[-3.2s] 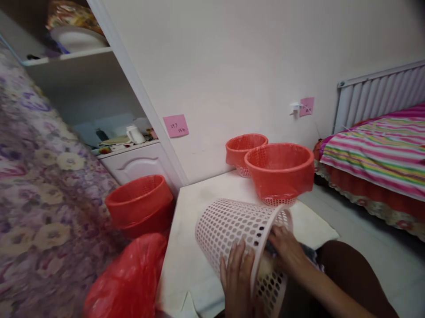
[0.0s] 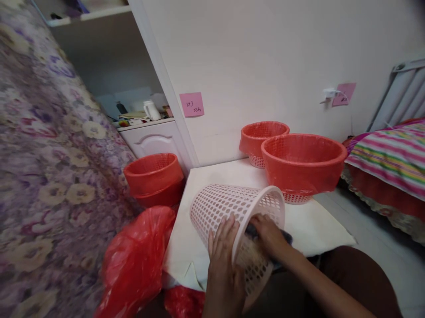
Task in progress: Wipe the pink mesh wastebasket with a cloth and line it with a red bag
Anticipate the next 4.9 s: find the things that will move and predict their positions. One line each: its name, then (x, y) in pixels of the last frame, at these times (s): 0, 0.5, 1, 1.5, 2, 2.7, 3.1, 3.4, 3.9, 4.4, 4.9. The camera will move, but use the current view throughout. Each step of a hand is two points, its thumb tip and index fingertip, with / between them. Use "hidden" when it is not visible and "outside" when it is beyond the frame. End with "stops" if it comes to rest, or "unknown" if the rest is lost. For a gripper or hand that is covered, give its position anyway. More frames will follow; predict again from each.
pink mesh wastebasket: (237, 230) (238, 227) (230, 221) (233, 235) (222, 246) (229, 246) (227, 247) (229, 249) (228, 244) (228, 242) (231, 247)
dark grey cloth: (269, 237) (250, 275) (241, 230) (284, 212) (240, 228) (273, 213) (271, 218) (290, 241) (259, 227) (288, 233) (284, 223)
left hand: (231, 265)/(237, 226) (230, 263)/(237, 224) (228, 257)/(231, 231) (227, 274)/(228, 243) (218, 266)/(224, 235) (213, 289)/(221, 248) (219, 276)/(230, 243) (215, 287)/(221, 257) (212, 267)/(223, 240) (214, 277)/(221, 251) (208, 266)/(221, 239)
right hand: (257, 237)/(245, 222) (250, 296)/(233, 273) (261, 243)/(248, 214) (282, 208)/(278, 193) (248, 226)/(230, 213) (267, 210)/(267, 193) (268, 221)/(262, 206) (289, 229)/(285, 220) (259, 237)/(246, 216) (284, 227)/(285, 216) (277, 218)/(279, 203)

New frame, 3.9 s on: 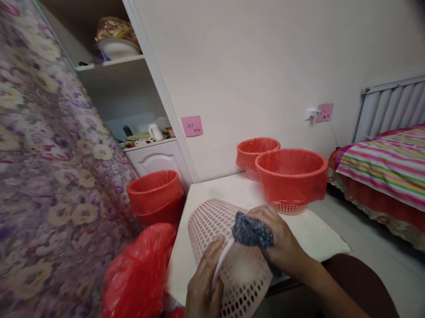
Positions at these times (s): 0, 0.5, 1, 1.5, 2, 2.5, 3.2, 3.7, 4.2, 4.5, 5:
dark grey cloth: (253, 232) (283, 241) (277, 230) (274, 231) (261, 232) (246, 232) (286, 253) (266, 230) (282, 251) (282, 240) (284, 265)
left hand: (214, 275)/(223, 247) (216, 285)/(222, 258) (211, 274)/(221, 246) (225, 273)/(232, 247) (213, 277)/(223, 250) (222, 265)/(232, 239) (213, 274)/(224, 249) unknown
right hand: (254, 242)/(241, 224) (279, 235)/(280, 225) (270, 226)/(271, 212) (267, 232)/(266, 217) unknown

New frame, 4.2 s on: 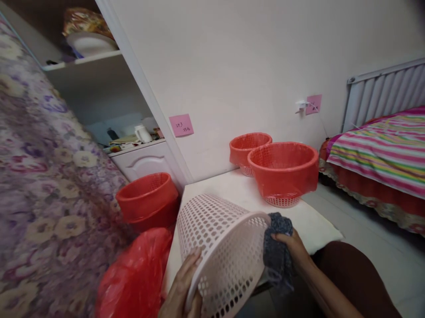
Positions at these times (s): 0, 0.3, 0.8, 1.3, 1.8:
pink mesh wastebasket: (227, 255) (228, 256) (226, 257) (213, 251) (218, 254)
dark grey cloth: (278, 247) (276, 237) (281, 261) (284, 266) (290, 256)
right hand: (273, 237)/(272, 228) (269, 226)/(266, 211) (275, 243)/(274, 235) (278, 250)/(276, 239) (288, 238)/(281, 232)

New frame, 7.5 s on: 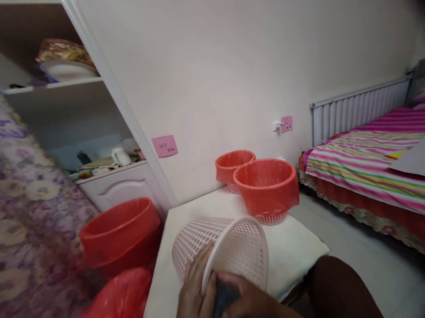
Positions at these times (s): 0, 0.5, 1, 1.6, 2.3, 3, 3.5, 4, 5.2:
pink mesh wastebasket: (222, 256) (228, 274) (230, 261) (226, 275) (225, 266) (225, 288) (229, 283) stops
dark grey cloth: hidden (262, 272) (250, 312) (259, 262) outside (248, 289) outside outside outside
left hand: (211, 277)/(212, 250) (207, 281)/(217, 242) (218, 317)/(201, 288) (204, 310)/(210, 262) outside/(207, 273) outside/(191, 314) outside/(212, 288) outside/(214, 285) outside/(215, 275)

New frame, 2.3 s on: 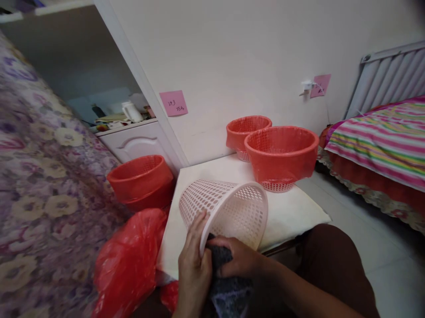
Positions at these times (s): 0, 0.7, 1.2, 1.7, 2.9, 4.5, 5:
pink mesh wastebasket: (224, 216) (221, 232) (224, 230) (224, 227) (226, 228) hidden hidden
dark grey cloth: (228, 281) (243, 235) (227, 254) (226, 276) (260, 264) (253, 253) (278, 233)
left hand: (203, 249)/(208, 218) (203, 264)/(193, 244) (202, 259)/(211, 229) (203, 258)/(213, 227) (205, 249)/(215, 221) unknown
right hand: (217, 284)/(202, 253) (252, 251)/(238, 236) (237, 265)/(223, 251) (201, 254)/(192, 240) (264, 267)/(247, 232) (259, 244)/(248, 227) (281, 238)/(268, 211)

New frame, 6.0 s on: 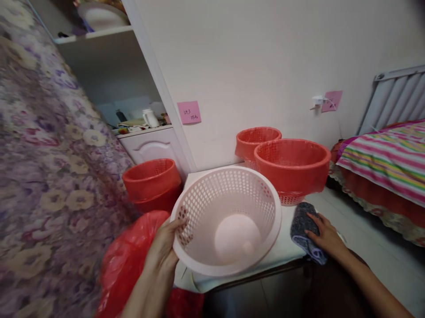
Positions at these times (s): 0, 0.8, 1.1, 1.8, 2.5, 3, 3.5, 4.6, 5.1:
dark grey cloth: (307, 231) (315, 237) stops
red plastic bag: (185, 304) (185, 304) (185, 304) outside outside outside outside outside outside
left hand: (191, 226)/(191, 212) (152, 286)/(153, 279) outside/(179, 311) outside/(172, 304) outside unknown
right hand: (307, 228)/(308, 215) (268, 291)/(264, 287) outside outside (206, 307)/(206, 306) outside outside/(197, 293) (250, 276)/(245, 290) unknown

